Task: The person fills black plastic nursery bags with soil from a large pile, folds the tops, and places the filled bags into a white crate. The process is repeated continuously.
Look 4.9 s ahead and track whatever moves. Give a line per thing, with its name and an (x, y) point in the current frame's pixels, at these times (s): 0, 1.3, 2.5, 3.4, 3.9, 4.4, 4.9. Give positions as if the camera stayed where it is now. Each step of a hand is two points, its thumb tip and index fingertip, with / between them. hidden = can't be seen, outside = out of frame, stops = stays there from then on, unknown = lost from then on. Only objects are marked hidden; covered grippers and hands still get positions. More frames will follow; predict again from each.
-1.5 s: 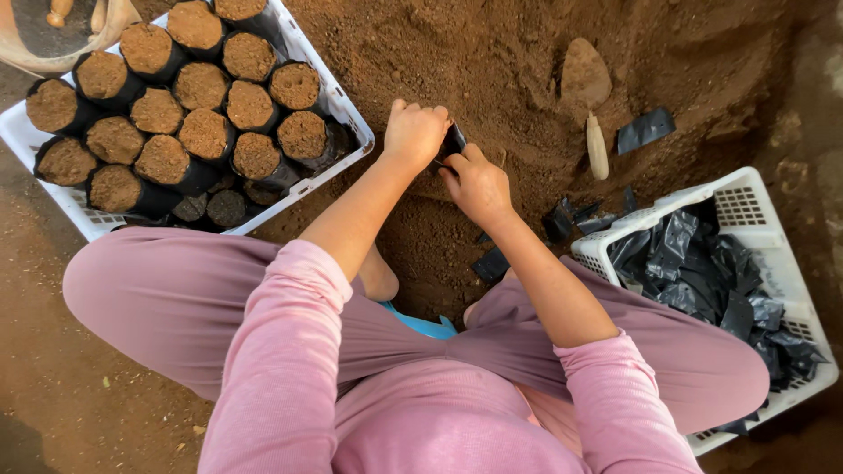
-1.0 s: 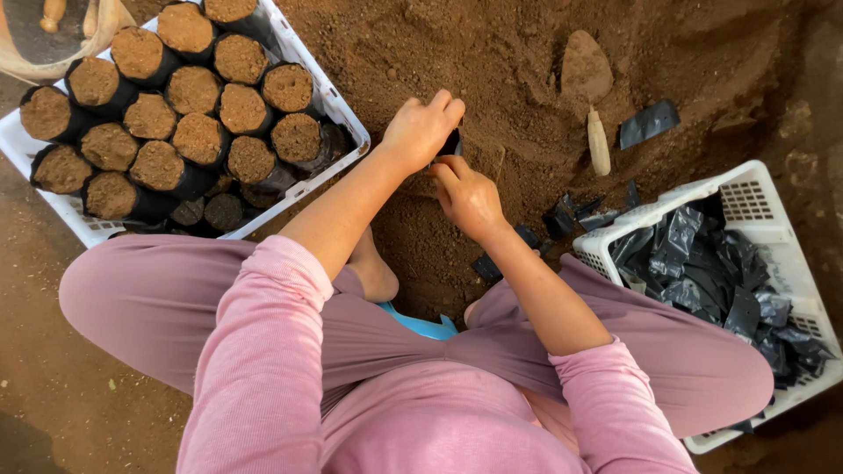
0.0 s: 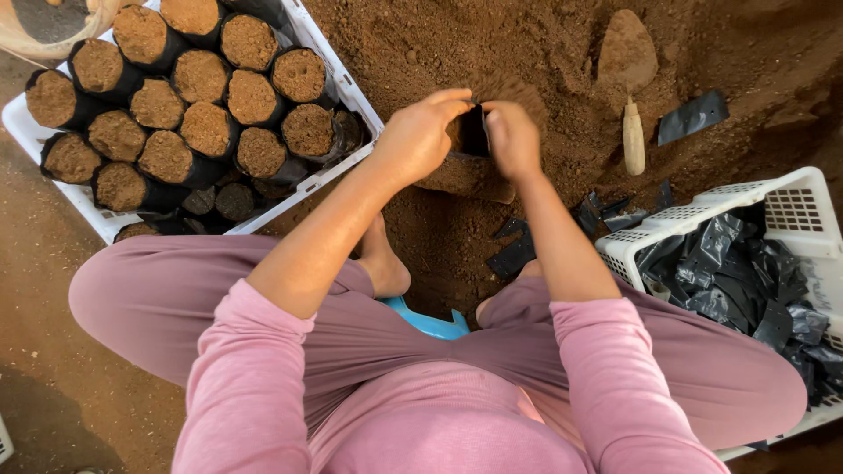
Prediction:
black plastic nursery bag: (472, 133) (469, 146) (470, 147) (484, 155) (496, 156) (491, 159) (553, 196)
left hand: (436, 130)/(461, 113) (448, 144)/(469, 127) (405, 117)/(454, 112) (415, 121)/(495, 165) (418, 120)/(484, 115) (417, 123)/(487, 125) (517, 219)/(522, 193)
right hand: (494, 113)/(487, 108) (510, 69)/(511, 93) (468, 143)/(469, 135) (491, 178)/(491, 152) (496, 144)/(492, 144) (478, 182)/(478, 169) (565, 193)/(566, 191)

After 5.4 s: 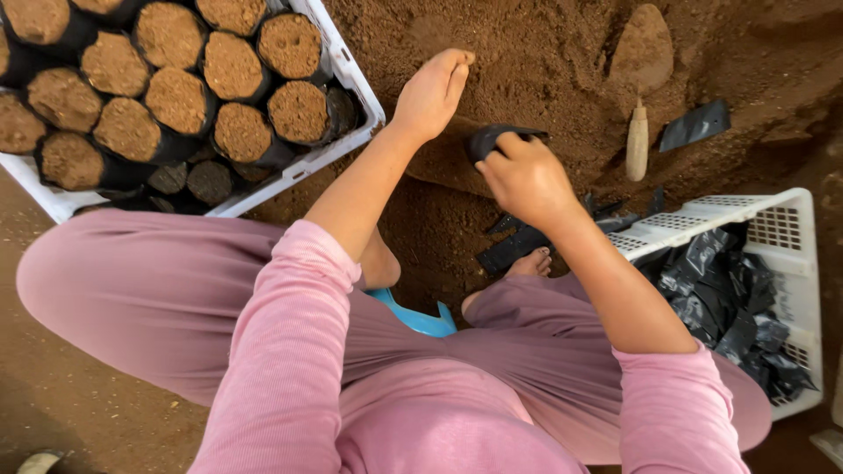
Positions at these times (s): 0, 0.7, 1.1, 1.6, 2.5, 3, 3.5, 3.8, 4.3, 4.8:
black plastic nursery bag: (495, 141) (484, 148) (484, 148) (483, 140) (485, 138) (485, 127) (471, 145) (471, 138) (462, 136) (472, 138)
left hand: (466, 66)/(467, 57) (483, 28)/(466, 24) (523, 98)/(522, 87) (467, 130)/(487, 125) (470, 129)/(475, 100) (462, 132)/(465, 87) (453, 148)/(477, 110) (451, 149)/(473, 113) (453, 137)/(479, 108) (453, 145)/(442, 153)
right hand: (482, 169)/(492, 164) (515, 45)/(502, 51) (608, 80)/(575, 64) (597, 75)/(558, 51) (551, 50)/(535, 50) (525, 63)/(526, 82) (491, 177)/(493, 147) (495, 176)/(507, 177) (476, 171)/(480, 161) (463, 195)/(460, 159)

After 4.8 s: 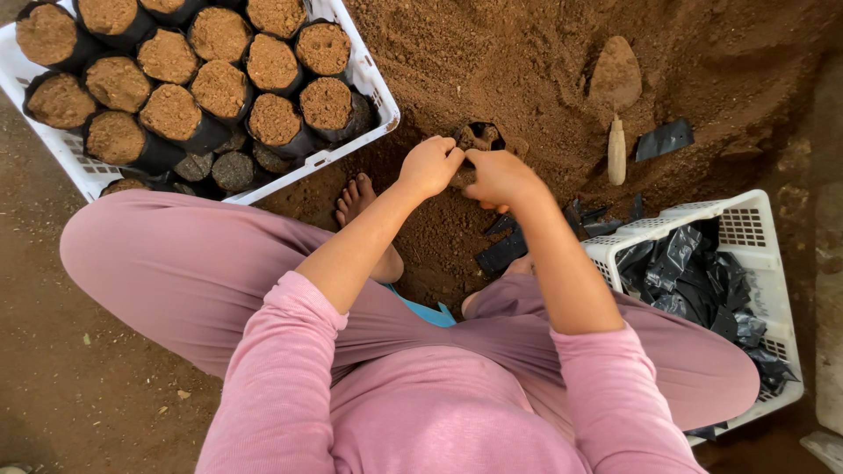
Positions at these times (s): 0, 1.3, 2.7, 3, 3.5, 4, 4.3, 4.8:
black plastic nursery bag: (478, 142) (481, 148) (470, 153) (470, 153) (470, 153) (470, 153) (456, 148) (472, 147)
left hand: (460, 149)/(449, 158) (469, 143)/(459, 143) (453, 165)/(444, 171) (456, 177)/(444, 184) (465, 159)/(472, 133) (422, 136)/(417, 118) (432, 147)/(422, 153) (450, 144)/(433, 152)
right hand: (471, 191)/(468, 160) (496, 157)/(507, 170) (519, 84)/(533, 97) (485, 87)/(500, 78) (537, 75)/(524, 89) (510, 85)/(493, 102) (469, 134)/(471, 143) (504, 129)/(504, 137)

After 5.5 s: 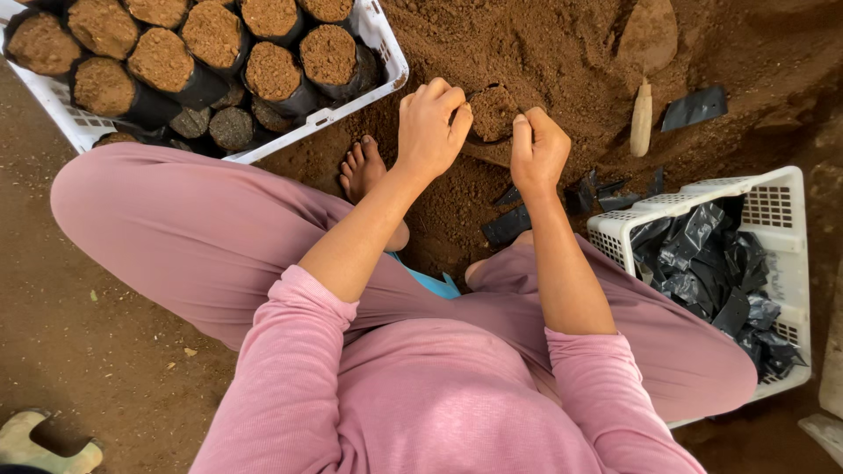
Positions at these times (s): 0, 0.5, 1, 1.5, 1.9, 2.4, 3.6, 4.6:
black plastic nursery bag: (491, 116) (489, 122) (443, 95) (221, 106) (224, 108) (241, 103) (227, 113) (227, 113)
black plastic nursery bag: (507, 195) (507, 195) hidden hidden hidden hidden (517, 189) (516, 110)
left hand: (466, 109)/(462, 110) (464, 116)/(460, 118) (413, 94)/(406, 107) (185, 105)/(193, 124) (191, 111)/(203, 130) (202, 107)/(207, 120) (508, 150)/(506, 119) (503, 112)/(494, 112)
right hand: (523, 117)/(528, 138) (515, 124)/(517, 140) (467, 86)/(470, 89) (236, 89)/(245, 84) (237, 87)/(241, 80) (248, 79)/(268, 79) (517, 194)/(526, 187) (522, 113)/(515, 123)

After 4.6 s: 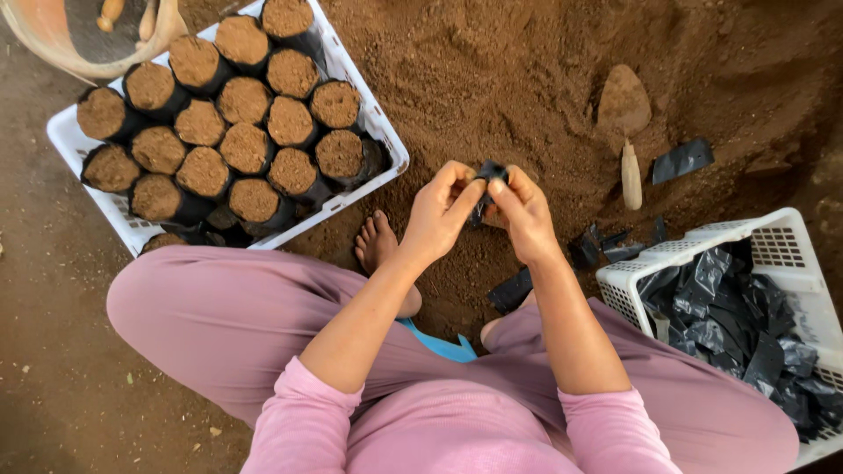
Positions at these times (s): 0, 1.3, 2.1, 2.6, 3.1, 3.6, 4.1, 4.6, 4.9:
black plastic nursery bag: (487, 184) (492, 192) (490, 190) (496, 198) (486, 188) (493, 191) (489, 187) (493, 151) (501, 162)
left hand: (480, 184)/(473, 184) (466, 183)/(442, 202) (478, 180)/(447, 176) (470, 187)/(444, 199) (477, 184)/(444, 198) (478, 179)/(448, 186) (470, 176)/(448, 185) (475, 174)/(457, 146) (477, 165)/(456, 152)
right hand: (499, 181)/(495, 190) (521, 197)/(540, 191) (513, 184)/(533, 205) (515, 190)/(534, 213) (509, 183)/(528, 197) (499, 186)/(525, 205) (500, 179)/(523, 196) (510, 176)/(531, 166) (510, 164)/(537, 164)

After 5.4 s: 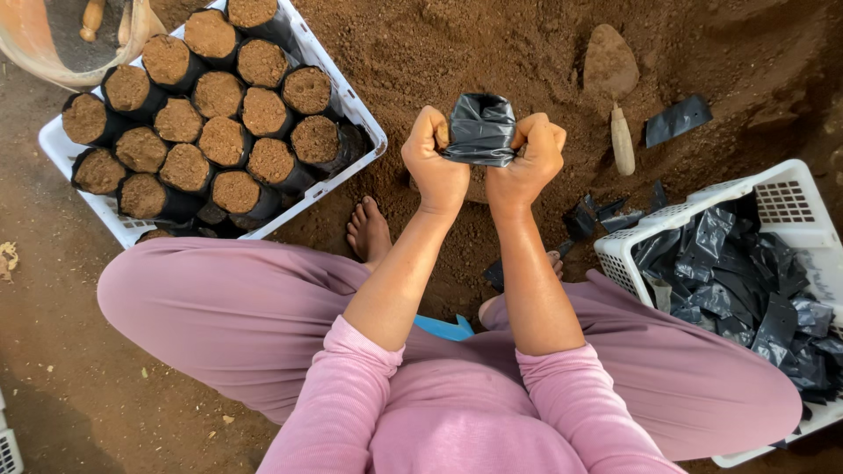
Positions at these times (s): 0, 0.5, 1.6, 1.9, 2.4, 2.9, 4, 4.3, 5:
black plastic nursery bag: (479, 130) (477, 135) (464, 167) (441, 148) (449, 120) (448, 90) (459, 62) (449, 122) (460, 155)
left hand: (463, 130)/(442, 141) (457, 144)/(440, 152) (440, 157)/(445, 136) (422, 135)/(436, 136) (423, 114)/(442, 107) (426, 93)/(437, 83) (426, 70)/(450, 46) (424, 127)/(447, 101) (447, 149)/(468, 137)
right hand: (498, 127)/(515, 147) (493, 138)/(509, 148) (579, 135)/(565, 143) (572, 79)/(538, 83) (536, 57)/(528, 76) (556, 53)/(516, 56) (481, 124)/(471, 133) (421, 181)/(418, 154) (452, 98)/(470, 72)

